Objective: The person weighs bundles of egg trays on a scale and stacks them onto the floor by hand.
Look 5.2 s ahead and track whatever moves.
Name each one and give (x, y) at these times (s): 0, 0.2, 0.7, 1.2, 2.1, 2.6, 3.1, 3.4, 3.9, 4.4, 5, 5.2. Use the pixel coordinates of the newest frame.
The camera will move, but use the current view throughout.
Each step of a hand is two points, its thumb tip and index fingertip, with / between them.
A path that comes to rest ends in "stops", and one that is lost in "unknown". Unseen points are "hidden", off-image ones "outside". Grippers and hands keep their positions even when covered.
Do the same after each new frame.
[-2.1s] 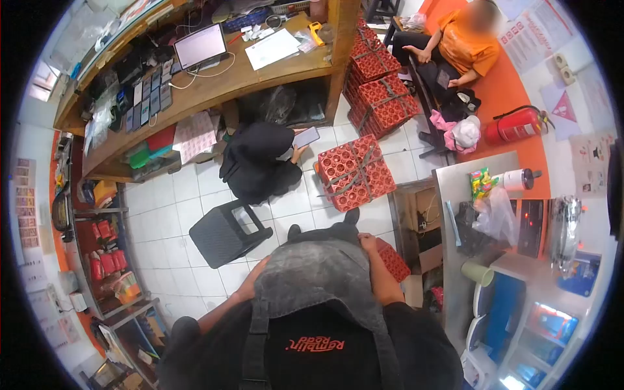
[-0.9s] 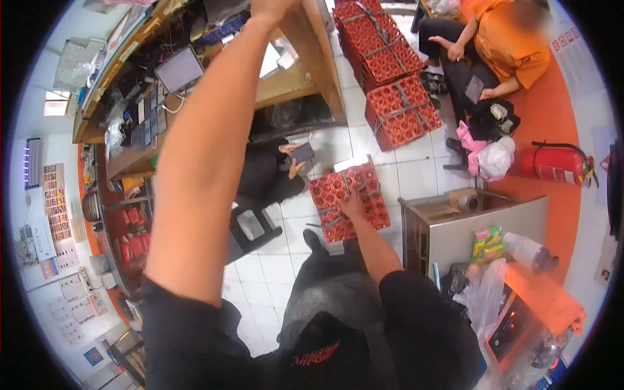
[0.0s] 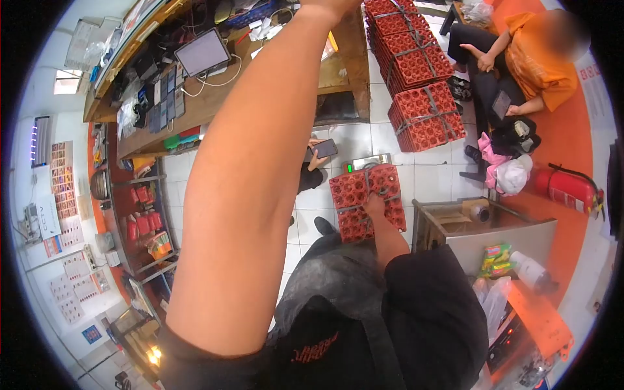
tied bundle of red egg trays: (368, 201) (367, 201) (360, 202) (368, 201) (346, 247) (315, 280) (303, 307) (307, 314) (308, 322) (308, 320) (313, 322) (320, 322)
left hand: outside outside outside outside (330, 92)/(301, 45) (249, 273)/(253, 269) (252, 291)/(255, 287) (226, 272)/(225, 268) (215, 287)/(216, 284) (215, 298)/(215, 293) (218, 299)/(221, 298) (224, 300)/(228, 299)
right hand: (364, 201)/(370, 198) (364, 198)/(369, 200) (350, 203)/(358, 205) (359, 203)/(370, 207) (330, 264)/(337, 272) (305, 289)/(308, 294) (296, 312)/(298, 316) (301, 320)/(300, 322) (306, 328)/(305, 328) (304, 328)/(303, 330) (311, 332)/(311, 336) (318, 333)/(319, 335)

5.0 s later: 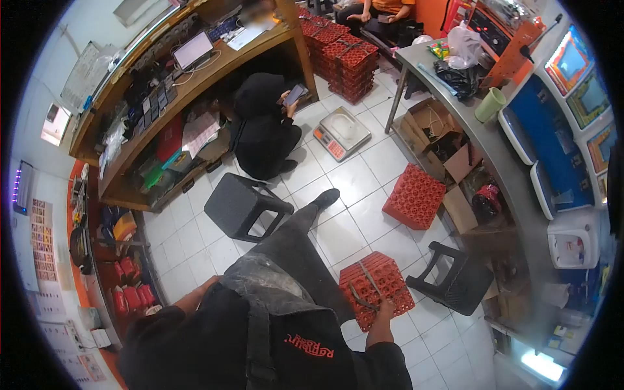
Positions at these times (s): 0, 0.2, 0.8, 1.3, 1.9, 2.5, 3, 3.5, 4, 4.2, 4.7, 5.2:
tied bundle of red egg trays: (375, 290) (383, 288) (368, 225) stops
tied bundle of red egg trays: (351, 67) (351, 67) (351, 67) (351, 67) (350, 63) (353, 71) (357, 79) (364, 81) (371, 81) (371, 77) (367, 77) (368, 88)
left hand: (227, 283)/(231, 282) (235, 276)/(240, 276) (241, 188)/(246, 189) (297, 30)/(300, 41) outside outside outside outside outside outside outside outside
right hand: (381, 294)/(384, 301) (390, 294)/(393, 297) (358, 199)/(355, 200) (347, 91)/(347, 92) (350, 50)/(350, 46) (349, 46)/(351, 48) (353, 56)/(355, 56) (359, 56)/(363, 57) (364, 57)/(367, 58) (363, 54)/(366, 55) (356, 50)/(359, 51) (350, 68)/(354, 69)

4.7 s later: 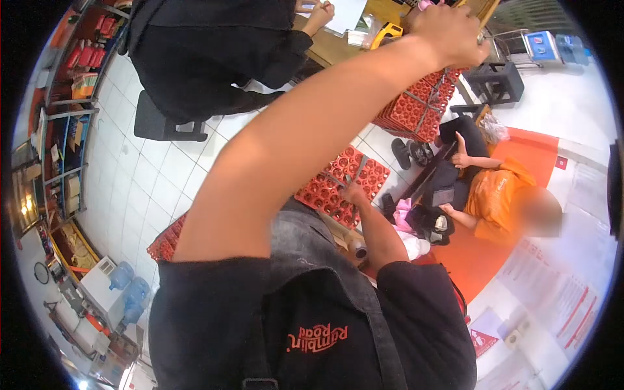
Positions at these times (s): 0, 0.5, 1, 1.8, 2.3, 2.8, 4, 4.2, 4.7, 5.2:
tied bundle of red egg trays: (343, 185) (331, 186) (324, 191) (312, 199) (311, 202) (311, 205) (321, 184) (318, 186) (314, 186) (309, 186)
left hand: (484, 36)/(472, 23) (491, 38)/(475, 24) (495, 41)/(472, 19) (496, 49)/(467, 11) (496, 47)/(467, 29) (498, 44)/(466, 22) (483, 35)/outside (497, 53)/(468, 29) (499, 51)/(474, 15) (497, 45)/(471, 16)
right hand: (341, 191)/(346, 192) (314, 185)/(319, 186) unknown

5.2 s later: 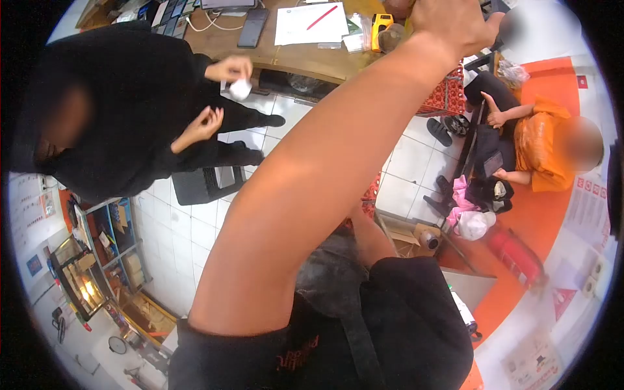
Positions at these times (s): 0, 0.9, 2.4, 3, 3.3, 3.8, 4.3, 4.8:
tied bundle of red egg trays: (367, 200) (343, 188) stops
left hand: (500, 10)/outside (496, 28)/(497, 24) (495, 24)/outside (250, 282)/(251, 282) (264, 278)/(265, 276) (253, 258)/(255, 255) (269, 260)/(272, 257) (256, 260)/(258, 257)
right hand: (335, 198)/(339, 193) (340, 201)/(345, 199) (351, 219)/(349, 204) (340, 231)/(339, 218) (334, 242)/(336, 233) (337, 245)/(342, 239) stops

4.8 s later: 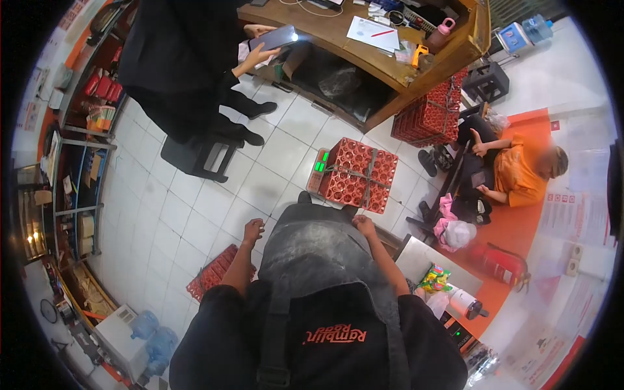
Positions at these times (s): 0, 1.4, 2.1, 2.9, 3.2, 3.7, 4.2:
left hand: (261, 221)/(263, 220) (268, 225)/(269, 225) (296, 229)/(282, 224) (287, 229)/(269, 216) stops
right hand: (353, 220)/(354, 217) (352, 218)/(354, 215) (326, 238)/(335, 236) (326, 233)/(334, 231) (328, 232)/(333, 231) (336, 232)/(335, 234) (337, 234)/(336, 236)

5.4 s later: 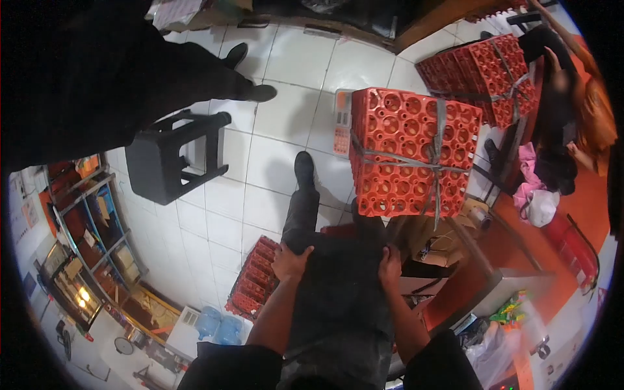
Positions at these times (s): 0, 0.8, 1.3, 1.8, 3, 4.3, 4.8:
tied bundle of red egg trays: (414, 153) (413, 153) (414, 151) (412, 156) (273, 258) (279, 275) (279, 266)
right hand: (390, 249)/(390, 245) (432, 165)/(426, 150) (425, 170)/(425, 164) (417, 180)/(418, 178) (253, 274)/(257, 274) (260, 292)/(264, 291) (277, 283)/(286, 280)

